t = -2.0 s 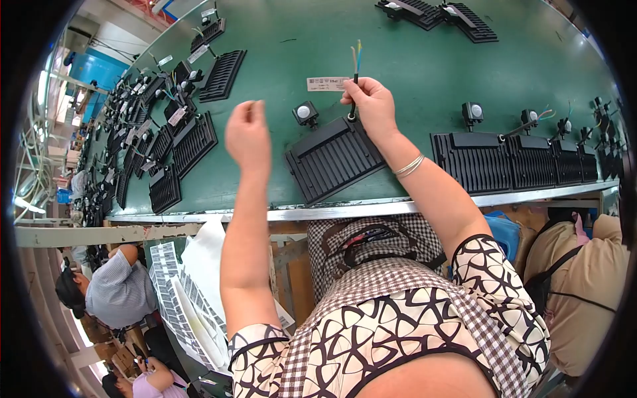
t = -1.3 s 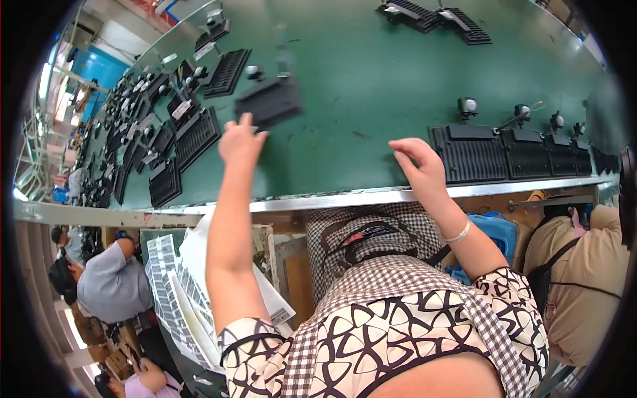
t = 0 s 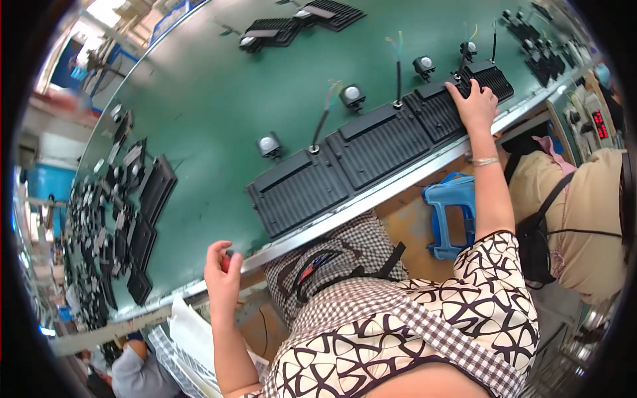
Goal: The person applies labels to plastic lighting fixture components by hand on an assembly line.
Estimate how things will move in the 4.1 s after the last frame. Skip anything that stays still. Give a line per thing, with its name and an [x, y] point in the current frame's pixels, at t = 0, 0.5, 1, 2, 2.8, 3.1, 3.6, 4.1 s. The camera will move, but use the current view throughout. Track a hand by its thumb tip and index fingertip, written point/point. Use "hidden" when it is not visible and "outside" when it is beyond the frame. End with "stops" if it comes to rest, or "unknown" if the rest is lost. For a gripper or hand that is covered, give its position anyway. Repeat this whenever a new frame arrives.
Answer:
black floodlight with sensor: [299, 191] [232, 228] stops
black floodlight with sensor: [380, 145] [298, 185] stops
black floodlight with sensor: [441, 111] [376, 134] stops
black floodlight with sensor: [489, 83] [441, 87] stops
silver printed label: hidden hidden [246, 392] [245, 393] [184, 390] [222, 341] [243, 312] [245, 311]
small red cutter: [226, 262] [187, 364] [246, 397] [245, 397] outside [230, 353] [223, 323] [223, 316]
left hand: [235, 256]/[230, 248] [188, 365]/[187, 358] [246, 397]/[244, 397] [247, 394]/[245, 397] [190, 389]/[187, 392] [235, 353]/[225, 358] [230, 317]/[223, 320] [229, 310]/[221, 311]
right hand: [447, 86]/[475, 81] [326, 142]/[338, 119] [252, 387]/[239, 391] [250, 386]/[240, 388] [206, 294]/[208, 303] [222, 275]/[219, 286] [234, 275]/[223, 296] [235, 276]/[223, 298]

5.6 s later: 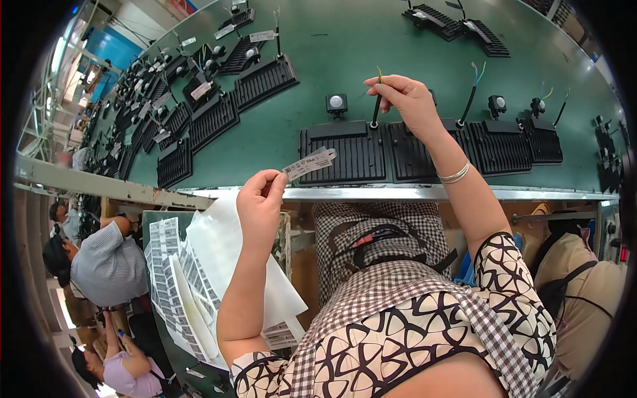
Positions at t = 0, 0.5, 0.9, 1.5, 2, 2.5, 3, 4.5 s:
black floodlight with sensor: [343, 152] [343, 152] [343, 152] [343, 152] [343, 152] [343, 152] [351, 83] hidden
silver printed label: [311, 163] [340, 72] [351, 79] [370, 106] [355, 105] [359, 109] hidden hidden
blank white backing sheet: [234, 261] [234, 261] [234, 261] [234, 261] [234, 261] [234, 261] [234, 261] [214, 332]
left hand: [283, 175]/[283, 180] [313, 87]/[312, 91] [326, 88]/[324, 93] [349, 106]/[343, 108] [333, 107]/[328, 108] [317, 130]/[303, 121] [359, 103]/[340, 75] [238, 349]/[234, 343]
right hand: [377, 85]/[368, 85] [370, 84]/[361, 86] [370, 86]/[362, 89] [375, 121]/[376, 97] [370, 111]/[368, 104] [372, 117]/[378, 98] [410, 173]/[407, 158] [338, 186]/[330, 165]

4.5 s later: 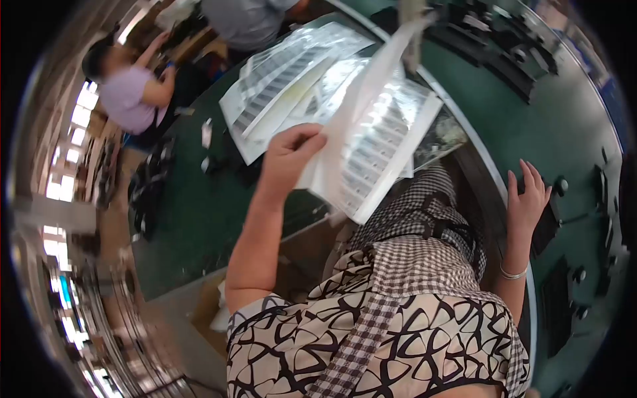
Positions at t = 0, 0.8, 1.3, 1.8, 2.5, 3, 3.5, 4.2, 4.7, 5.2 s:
silver printed label: hidden hidden hidden hidden [385, 81] [379, 75] [541, 57] [521, 199] [510, 210] [507, 209]
blank white backing sheet: [363, 114] [233, 313] [219, 327] hidden hidden hidden hidden hidden hidden hidden
sheet of printed labels: [378, 149] [378, 149] [378, 149] [370, 134] [370, 136] [385, 127] stops
small red cutter: hidden hidden hidden hidden [365, 74] [365, 72] hidden hidden [503, 180] [501, 178]
left hand: [325, 155]/[327, 147] [238, 318]/[236, 323] [319, 184]/[315, 176] [336, 106]/[335, 103] [366, 72]/[361, 72] [371, 74]/[361, 72] [498, 14]/[491, 13] [512, 209]/[520, 200] [506, 191]/[506, 182] [504, 188]/[504, 180]
right hand: [513, 175]/[523, 161] [460, 162]/[463, 151] [417, 168]/[432, 131] [403, 122]/[410, 117] [364, 101]/[373, 82] [364, 105]/[372, 89] [358, 115]/[363, 104] [523, 200]/[504, 179] [520, 201]/[503, 181] [518, 199]/[498, 179]

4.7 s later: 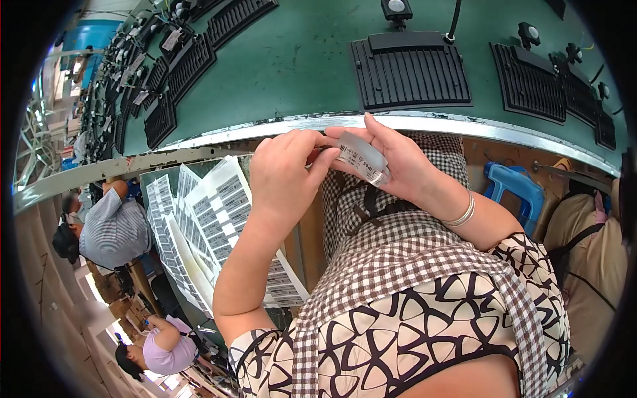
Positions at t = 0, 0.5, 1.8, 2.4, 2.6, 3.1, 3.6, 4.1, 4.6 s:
black floodlight with sensor: [411, 72] [411, 72] [363, 73] [306, 76] stops
silver printed label: [362, 158] [359, 159] [304, 72] [304, 32] [306, 26] outside outside outside [312, 21]
left hand: [333, 151]/[320, 149] [332, 145]/[319, 143] [272, 86]/[273, 90] [273, 46]/[275, 53] [273, 40]/[276, 46] [259, 1]/[262, 6] [247, 6]/[251, 11] [254, 15]/[253, 20] [282, 31]/[278, 36]
right hand: [368, 113]/[327, 132] [364, 115]/[323, 137] [363, 97]/[362, 65] outside outside outside outside/[310, 1] outside/[309, 4] [324, 34]/[324, 26]

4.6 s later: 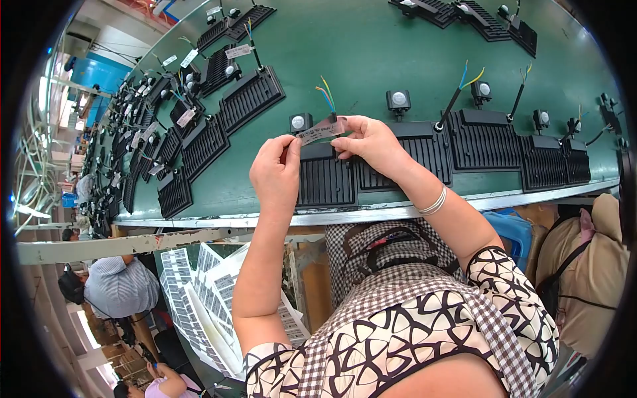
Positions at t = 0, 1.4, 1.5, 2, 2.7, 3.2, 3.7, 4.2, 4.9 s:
black floodlight with sensor: [320, 175] [320, 175] [311, 178] [247, 118] [189, 141] hidden hidden hidden hidden
silver printed label: [321, 130] [311, 134] [310, 137] [310, 137] hidden hidden hidden hidden hidden
silver printed label: hidden hidden hidden hidden hidden [219, 295] [216, 292] [215, 295] [303, 251]
small red cutter: hidden hidden [308, 203] [244, 137] [200, 225] [211, 293] [210, 287] [201, 288] [252, 287]
left hand: [297, 141]/[293, 144] [299, 185]/[283, 171] [324, 207]/[301, 177] [260, 136]/[237, 122] [196, 203]/[205, 207] [209, 292]/[207, 291] [212, 288]/[210, 289] [211, 286]/[205, 289] [307, 292]/[292, 296]
right hand: [332, 141]/[330, 129] [328, 140]/[330, 118] [332, 149]/[341, 114] [318, 205]/[306, 175] [313, 202]/[303, 185] [241, 311]/[224, 300] [243, 313]/[225, 298] [254, 320]/[241, 311] [331, 200]/[302, 218]

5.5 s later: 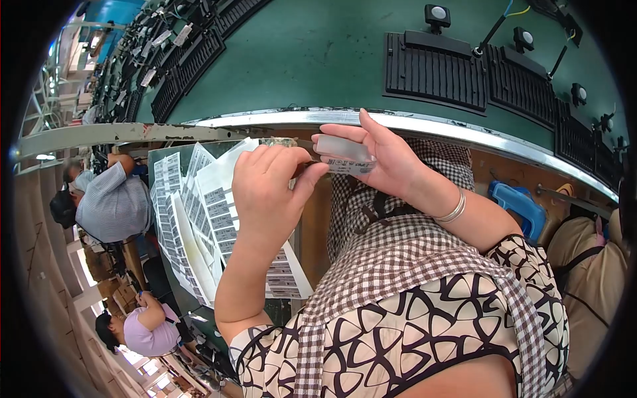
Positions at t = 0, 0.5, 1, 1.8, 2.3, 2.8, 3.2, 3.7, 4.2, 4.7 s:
black floodlight with sensor: [436, 71] [436, 71] [436, 71] [431, 68] [369, 71] stops
silver printed label: [345, 155] [345, 157] [347, 159] [328, 100] [299, 63] [309, 32] outside outside [382, 3] [363, 4]
small red cutter: [304, 166] [301, 155] [301, 151] hidden hidden hidden hidden hidden hidden hidden
left hand: [322, 167]/[304, 165] [318, 152]/[304, 152] [319, 148]/[305, 147] [295, 111]/[291, 113] [269, 82]/[269, 87] [278, 49]/[278, 57] outside outside [354, 3]/[347, 6] [338, 8]/[332, 13]
right hand: [365, 110]/[321, 130] [360, 116]/[323, 136] [362, 120]/[322, 141] [398, 61]/[406, 27] outside outside outside outside [393, 18]/[394, 2] [378, 7]/[375, 10]

